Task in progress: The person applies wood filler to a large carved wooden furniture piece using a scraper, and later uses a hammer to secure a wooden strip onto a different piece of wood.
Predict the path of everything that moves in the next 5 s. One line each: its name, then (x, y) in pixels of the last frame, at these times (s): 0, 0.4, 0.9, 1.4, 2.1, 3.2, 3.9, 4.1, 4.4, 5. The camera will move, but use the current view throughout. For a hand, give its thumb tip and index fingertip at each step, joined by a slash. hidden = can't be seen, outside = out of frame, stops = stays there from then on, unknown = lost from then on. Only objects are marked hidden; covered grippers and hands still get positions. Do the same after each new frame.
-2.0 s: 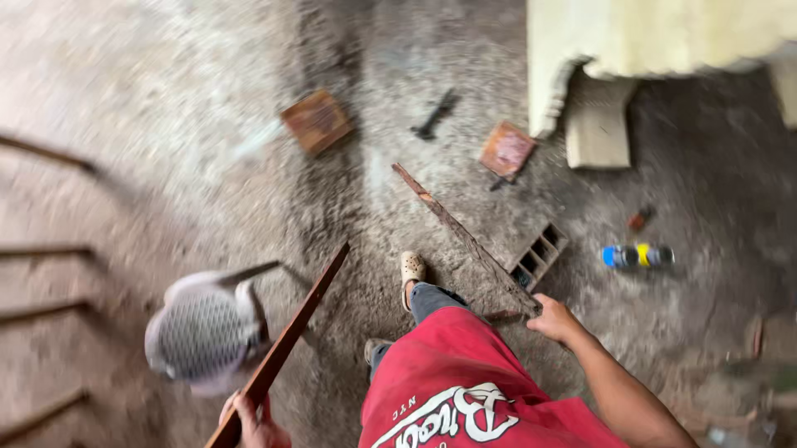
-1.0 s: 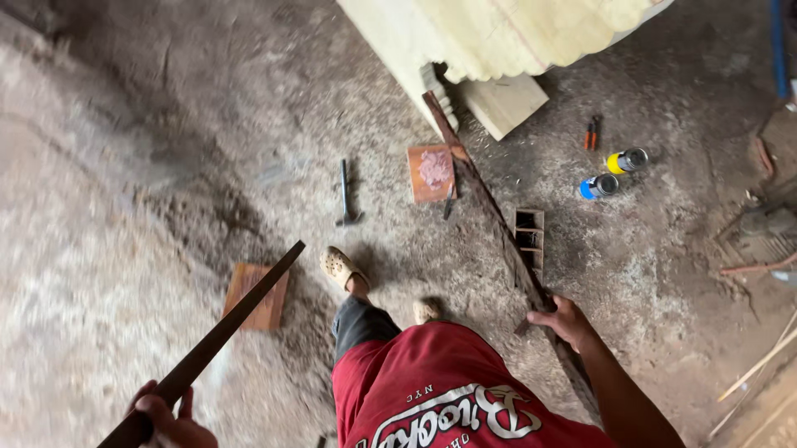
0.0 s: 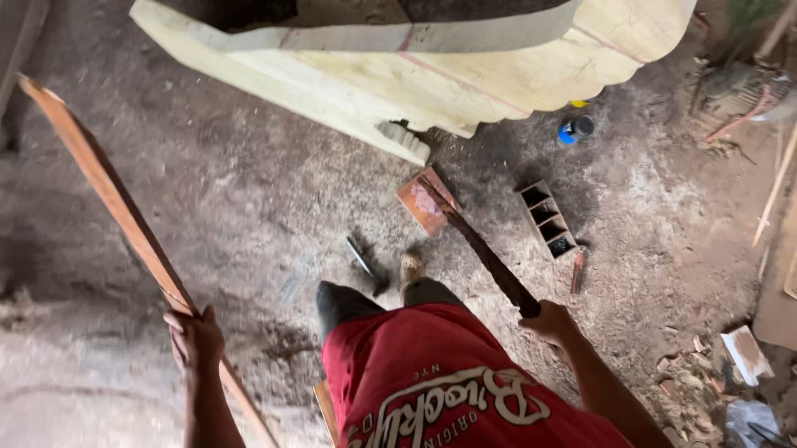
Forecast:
smooth reddish-brown wooden strip: (168, 284) (77, 273) hidden hidden (76, 288) stops
wooden strip with rough bark edge: (504, 276) (508, 325) (462, 362) (503, 376) (510, 326) (535, 353) (508, 266) (510, 250) (502, 195) (502, 195)
left hand: (207, 309)/(176, 321) (207, 228)/(176, 214) (557, 59)/outside (581, 53)/outside (583, 46)/outside unknown
right hand: (519, 328)/(530, 321) (483, 347)/(496, 352) (460, 377)/(469, 388) (511, 383)/(519, 403) (523, 349)/(531, 359) (508, 384)/(522, 392) (552, 268)/(564, 267) (531, 280)/(549, 267) (519, 329)/(523, 327) (477, 231)/(478, 233)

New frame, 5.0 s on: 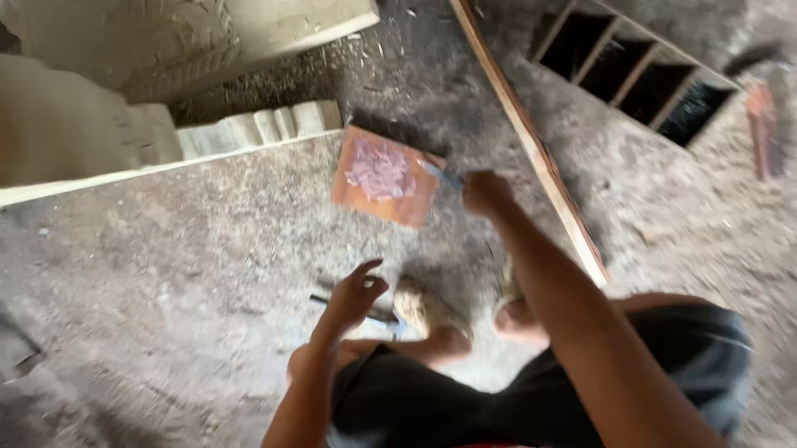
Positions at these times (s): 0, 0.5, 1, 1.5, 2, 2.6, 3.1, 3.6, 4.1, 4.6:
black-handled metal scraper: (448, 178) (416, 161) (408, 164) (383, 145) (407, 158) (405, 159) (401, 155) (457, 48) outside outside
left hand: (381, 287)/(376, 265) (425, 230)/(413, 203) (427, 234)/(410, 208) (427, 232)/(411, 211) (425, 233)/(409, 212) (424, 235)/(410, 216) (436, 241)/(425, 225) (208, 203)/(183, 185) unknown
right hand: (468, 194)/(474, 191) (415, 167)/(405, 161) (411, 167)/(396, 166) (383, 147)/(367, 150) (403, 155)/(391, 163) (393, 152)/(382, 162) (399, 167)/(385, 168) (459, 131)/(458, 98) outside outside

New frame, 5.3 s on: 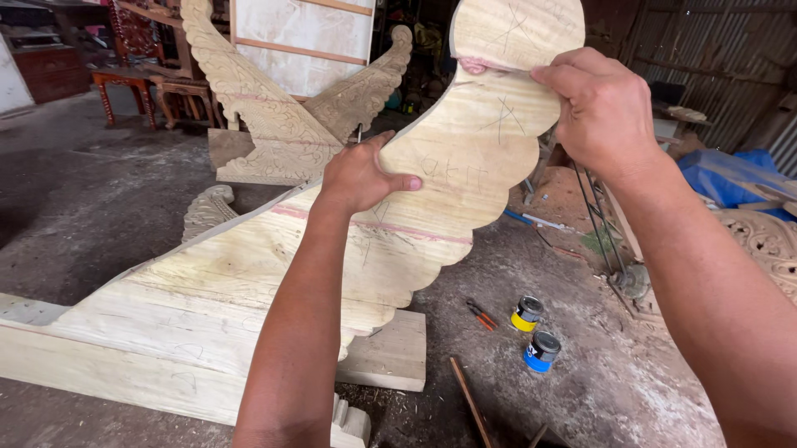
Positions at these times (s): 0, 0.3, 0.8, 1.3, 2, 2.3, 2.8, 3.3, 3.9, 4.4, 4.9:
black-handled metal scraper: (521, 72) (521, 69) (537, 86) (519, 72) (548, 83) (569, 76) (566, 74) (594, 79) (609, 73) (623, 67) (609, 87)
right hand: (560, 86)/(541, 79) (574, 94)/(541, 74) (582, 108)/(560, 95) (549, 98)/(537, 84) (568, 107)/(559, 91) (586, 102)/(573, 87) (598, 94)/(584, 81) (617, 108)/(607, 89) (642, 86)/(628, 75) (662, 90)/(638, 82) (649, 100)/(638, 92)

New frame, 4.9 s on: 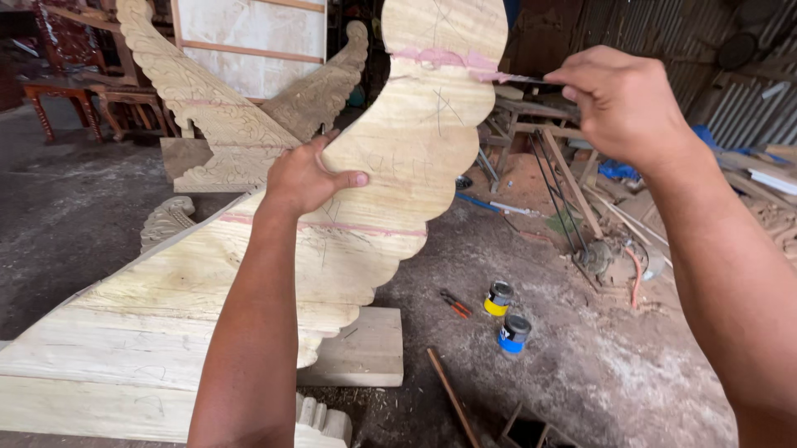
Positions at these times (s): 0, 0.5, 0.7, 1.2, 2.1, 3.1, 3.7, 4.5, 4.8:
black-handled metal scraper: (533, 80) (567, 60) (511, 111) (416, 104) (454, 80) (542, 82) (419, 116) (526, 109) (526, 136)
right hand: (570, 90)/(558, 83) (581, 93)/(579, 66) (517, 146)/(522, 122) (410, 139)/(417, 111) (478, 94)/(465, 82) (586, 106)/(563, 93) (425, 144)/(427, 117) (540, 129)/(541, 106) (537, 151)/(537, 130)

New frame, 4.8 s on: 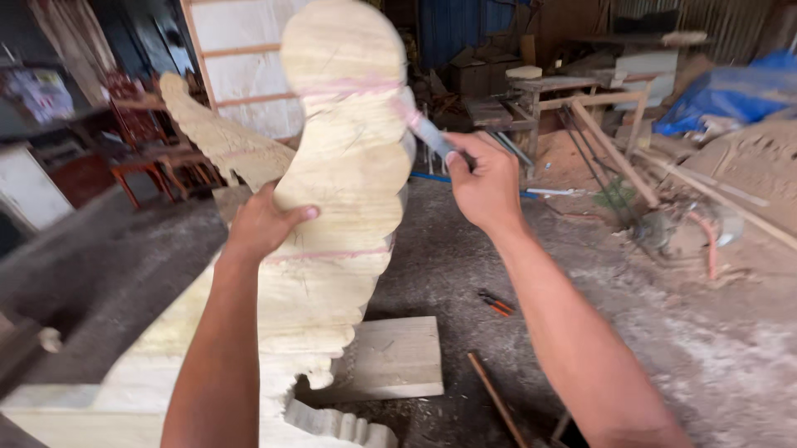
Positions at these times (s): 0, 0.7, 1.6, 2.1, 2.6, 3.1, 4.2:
black-handled metal scraper: (436, 141) (447, 139) (442, 114) (422, 69) (446, 87) (455, 73) (435, 107)
left hand: (319, 213)/(284, 179) (326, 212)/(286, 193) (338, 184)/(330, 173) (344, 178)/(339, 172) (348, 173)/(343, 168) (344, 178)/(338, 174) (347, 180)/(339, 176)
right hand: (451, 153)/(446, 132) (459, 154)/(455, 136) (459, 125)/(449, 125) (425, 77)/(421, 74) (455, 92)/(440, 90) (467, 80)/(453, 78) (444, 117)/(433, 110)

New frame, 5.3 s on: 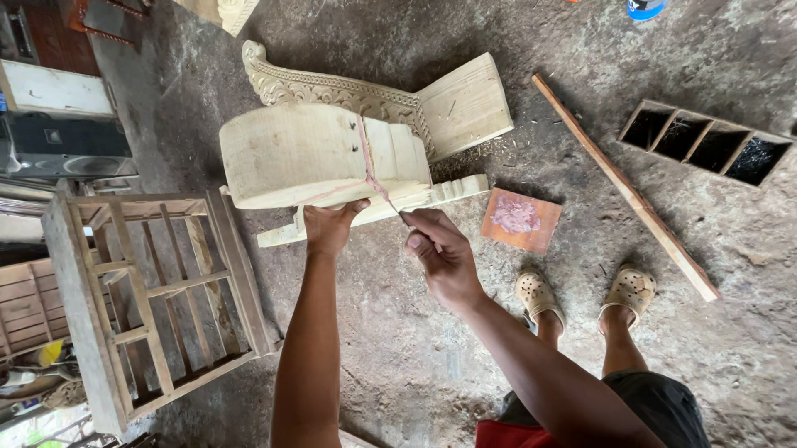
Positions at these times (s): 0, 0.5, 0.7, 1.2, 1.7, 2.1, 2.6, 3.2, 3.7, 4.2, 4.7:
black-handled metal scraper: (398, 213) (392, 195) (389, 191) (387, 197) (333, 208) (363, 203) (362, 249) (471, 277) (579, 304) (647, 282) (623, 297)
left hand: (371, 200)/(358, 189) (366, 198)/(349, 182) (366, 199)/(347, 183) (365, 200)/(333, 177) (356, 202)/(309, 169) (333, 194)/(294, 161) (392, 340)/(385, 324) (435, 436)/(437, 423) (408, 388)/(406, 375) (494, 420)/(487, 406) (496, 443)/(492, 431)
right hand: (410, 236)/(400, 216) (401, 220)/(400, 203) (397, 209)/(393, 196) (419, 213)/(397, 202) (379, 222)/(348, 213) (389, 208)/(374, 207) (378, 256)/(366, 248) (386, 230)/(386, 218) (593, 312)/(590, 292) (662, 291)/(663, 278) (630, 308)/(635, 294)

